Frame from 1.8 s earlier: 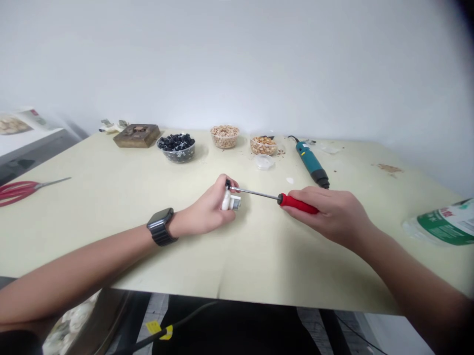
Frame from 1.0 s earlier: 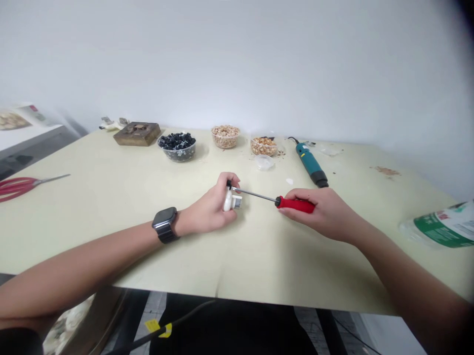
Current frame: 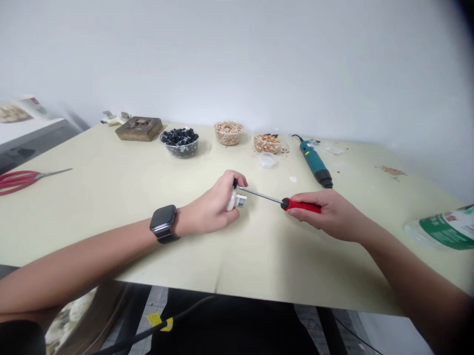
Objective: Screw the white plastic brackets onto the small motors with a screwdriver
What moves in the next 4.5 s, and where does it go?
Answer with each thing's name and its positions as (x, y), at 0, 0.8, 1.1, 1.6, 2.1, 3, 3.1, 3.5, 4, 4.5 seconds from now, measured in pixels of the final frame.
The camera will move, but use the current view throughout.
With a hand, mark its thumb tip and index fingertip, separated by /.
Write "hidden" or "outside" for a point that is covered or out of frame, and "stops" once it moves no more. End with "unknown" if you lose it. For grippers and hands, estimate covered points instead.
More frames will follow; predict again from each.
red-handled screwdriver: (290, 204) (290, 211) (292, 213) (292, 214) (279, 197) (269, 202) (269, 202) (286, 190) (298, 192) (300, 193)
small motor with white plastic bracket: (236, 199) (238, 200) (238, 201) (240, 202) (238, 195) (248, 210) (249, 210) (268, 213) (282, 226) (283, 228)
left hand: (233, 212)/(244, 189) (231, 210)/(246, 192) (230, 209)/(248, 197) (231, 208)/(247, 197) (252, 206)/(236, 184) (275, 220)/(251, 197) (279, 220)/(251, 199) (256, 201)/(253, 197) (265, 219)/(254, 226) (263, 223)/(254, 231)
right hand: (287, 212)/(293, 218) (288, 217)/(293, 229) (291, 219)/(292, 231) (290, 219)/(292, 232) (271, 211)/(282, 215) (262, 219)/(261, 210) (260, 222)/(261, 205) (277, 210)/(273, 202) (290, 216)/(283, 207) (291, 218)/(283, 207)

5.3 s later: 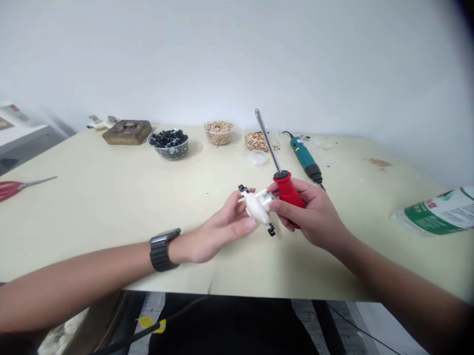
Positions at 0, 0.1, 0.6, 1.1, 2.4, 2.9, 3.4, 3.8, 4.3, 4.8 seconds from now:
red-handled screwdriver: (284, 182) (280, 184) (278, 184) (275, 188) (281, 195) (281, 196) (281, 193) (282, 194) (280, 198) (283, 204)
small motor with white plastic bracket: (257, 206) (252, 206) (221, 180) (220, 184) (223, 190) (222, 187) (221, 186) (222, 189) (222, 190) (223, 195)
left hand: (258, 216)/(261, 197) (268, 230)/(262, 192) (228, 192)/(226, 169) (232, 193)/(234, 179) (228, 204)/(233, 185) (227, 202)/(233, 183) (226, 201)/(232, 182) (227, 204)/(232, 185) (226, 204)/(232, 184) (226, 209)/(235, 187)
right hand: (267, 202)/(268, 194) (262, 204)/(264, 195) (271, 196)/(273, 189) (275, 194)/(274, 187) (277, 201)/(286, 209) (277, 210)/(281, 203) (280, 200)/(280, 197) (281, 201)/(281, 203) (276, 207)/(283, 213) (282, 214)/(278, 220)

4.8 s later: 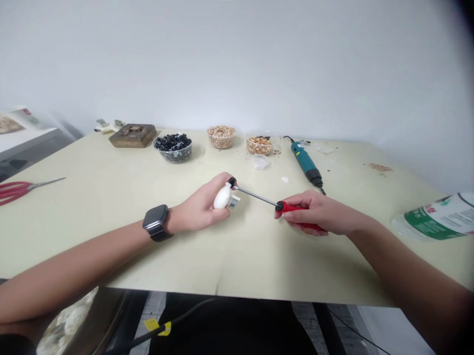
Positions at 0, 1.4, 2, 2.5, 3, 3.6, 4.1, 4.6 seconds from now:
red-handled screwdriver: (284, 207) (270, 192) (272, 189) (273, 189) (272, 190) (273, 188) (273, 189) (274, 196)
small motor with white plastic bracket: (225, 197) (245, 205) (257, 212) (258, 213) (259, 214) (260, 212) (259, 210) (243, 208)
left hand: (228, 212)/(237, 190) (266, 213)/(243, 201) (248, 203)/(238, 212) (247, 202)/(238, 214) (246, 200)/(239, 214) (245, 200)/(239, 214) (255, 220)/(250, 196) (250, 227)/(245, 195)
right hand: (282, 217)/(278, 223) (257, 210)/(259, 199) (263, 208)/(263, 201) (262, 211)/(264, 203) (264, 208)/(263, 203) (264, 208)/(264, 201) (260, 212)/(261, 200) (258, 212)/(258, 202)

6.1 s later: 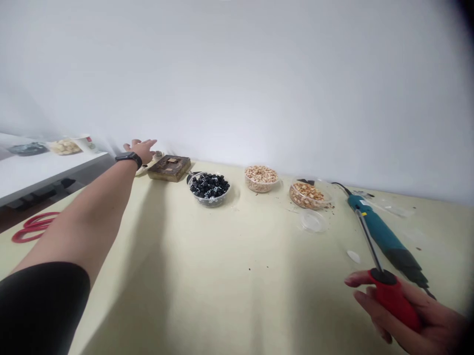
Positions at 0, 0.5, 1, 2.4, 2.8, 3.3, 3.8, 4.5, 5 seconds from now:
red-handled screwdriver: hidden hidden (374, 303) (357, 321) (358, 317) (361, 326) (369, 334) (370, 329) (372, 329)
small motor with white plastic bracket: hidden (158, 144) (224, 172) (311, 345) (311, 341) (313, 349) outside (313, 347) (317, 353)
left hand: (164, 149)/(158, 151) (158, 143)/(156, 145) (220, 178)/(218, 164) outside/(314, 320) outside/(316, 320) outside/(316, 324) outside/(317, 330) (325, 343)/(313, 321) outside/(318, 324)

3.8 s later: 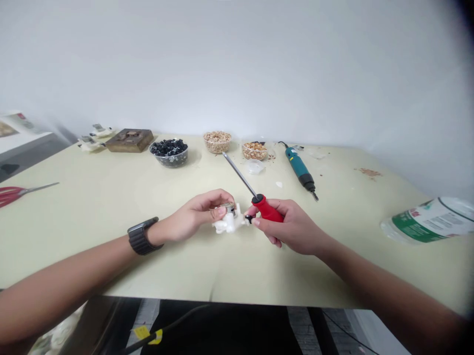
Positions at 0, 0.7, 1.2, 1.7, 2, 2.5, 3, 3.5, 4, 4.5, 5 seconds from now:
red-handled screwdriver: (261, 203) (261, 200) (264, 201) (263, 203) (263, 204) (264, 202) (261, 204) (260, 199) (272, 189) (268, 191) (258, 203)
small motor with white plastic bracket: (230, 217) (229, 213) (231, 216) (230, 217) (229, 218) (228, 216) (229, 215) (236, 217) (248, 194) (211, 186) (210, 190)
left hand: (229, 210)/(234, 208) (229, 203)/(231, 203) (229, 210)/(233, 203) (229, 205)/(234, 207) (229, 205)/(233, 209) (224, 196)/(238, 211) (238, 232)/(239, 204) (239, 231)/(250, 203) (257, 203)/(243, 174) (227, 192)/(224, 177) (223, 193)/(220, 183)
right hand: (251, 220)/(246, 217) (250, 212)/(251, 214) (248, 215)/(253, 215) (248, 219)/(251, 216) (248, 219)/(251, 216) (248, 216)/(252, 214) (247, 220)/(249, 217) (249, 211)/(248, 211) (256, 194)/(259, 197) (260, 199)/(258, 200) (255, 211)/(258, 213)

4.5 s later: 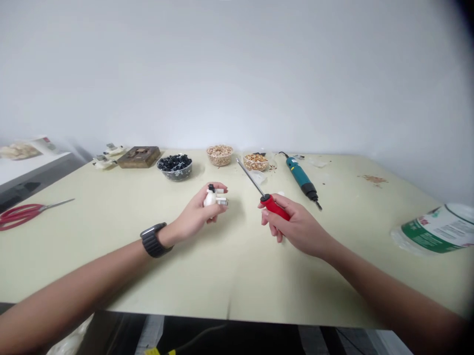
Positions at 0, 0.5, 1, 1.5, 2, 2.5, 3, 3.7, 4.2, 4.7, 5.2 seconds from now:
red-handled screwdriver: (269, 202) (260, 214) (261, 214) (261, 214) (262, 212) (264, 217) (265, 219) (265, 216) (267, 213) (259, 211) (258, 210)
small motor with white plastic bracket: (214, 198) (213, 202) (213, 204) (213, 202) (212, 202) (212, 204) (213, 208) (213, 212) (213, 213) (210, 207) (213, 205)
left hand: (229, 204)/(226, 189) (226, 205)/(223, 195) (226, 208)/(221, 202) (231, 216)/(222, 202) (230, 214)/(220, 203) (230, 218)/(220, 205) (231, 221)/(221, 209) (217, 187)/(220, 207) (220, 189)/(219, 210) (212, 183)/(220, 203) (215, 183)/(221, 200)
right hand: (261, 210)/(260, 211) (258, 222)/(261, 224) (259, 222)/(260, 224) (261, 226)/(260, 226) (266, 226)/(266, 224) (264, 228)/(268, 232) (265, 230)/(272, 235) (267, 228)/(271, 231) (277, 221)/(273, 215) (268, 222)/(265, 218) (265, 220)/(260, 215)

